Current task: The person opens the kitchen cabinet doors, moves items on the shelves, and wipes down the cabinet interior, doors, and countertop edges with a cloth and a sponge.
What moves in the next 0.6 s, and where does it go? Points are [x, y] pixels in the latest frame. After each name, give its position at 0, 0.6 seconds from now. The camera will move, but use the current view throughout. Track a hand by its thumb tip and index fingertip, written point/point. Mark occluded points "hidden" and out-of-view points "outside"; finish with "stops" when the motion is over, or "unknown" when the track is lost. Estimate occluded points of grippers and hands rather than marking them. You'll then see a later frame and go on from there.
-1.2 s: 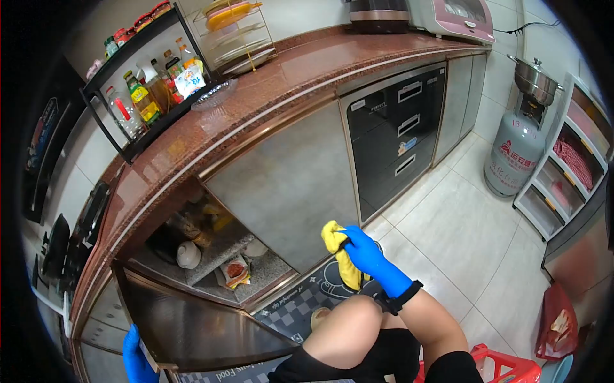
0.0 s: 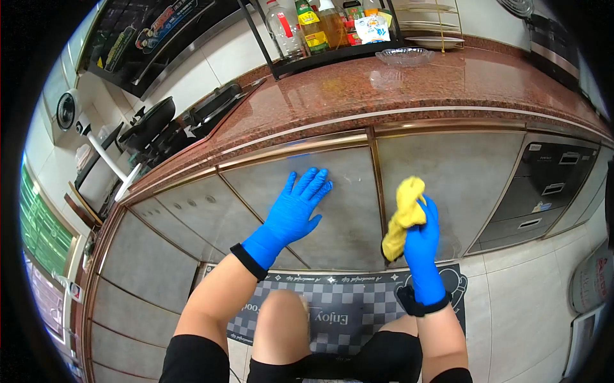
yellow and black cleaning cloth: [404, 216] [365, 149]
grey cabinet door with bronze trim: [317, 206] [283, 202]
left hand: [320, 216]/[330, 183] [190, 168]/[185, 146]
right hand: [409, 213]/[414, 196] [353, 162]/[352, 149]

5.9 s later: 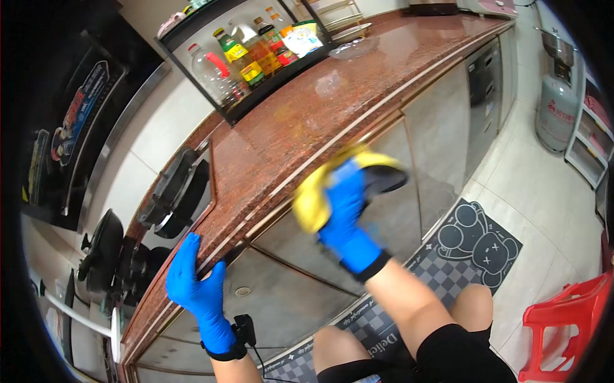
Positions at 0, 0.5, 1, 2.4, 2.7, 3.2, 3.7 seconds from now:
yellow and black cleaning cloth: [336, 182] [335, 185] [432, 107] [397, 317] outside hidden hidden
left hand: [208, 264]/[192, 237] [214, 262]/[194, 237] [208, 266]/[192, 239] [212, 252]/[199, 227] [182, 267]/[172, 227] unknown
right hand: [310, 192]/[321, 195] [313, 193]/[318, 189] [427, 106]/[428, 93] [397, 310]/[390, 306] [314, 372]/[301, 360] unknown

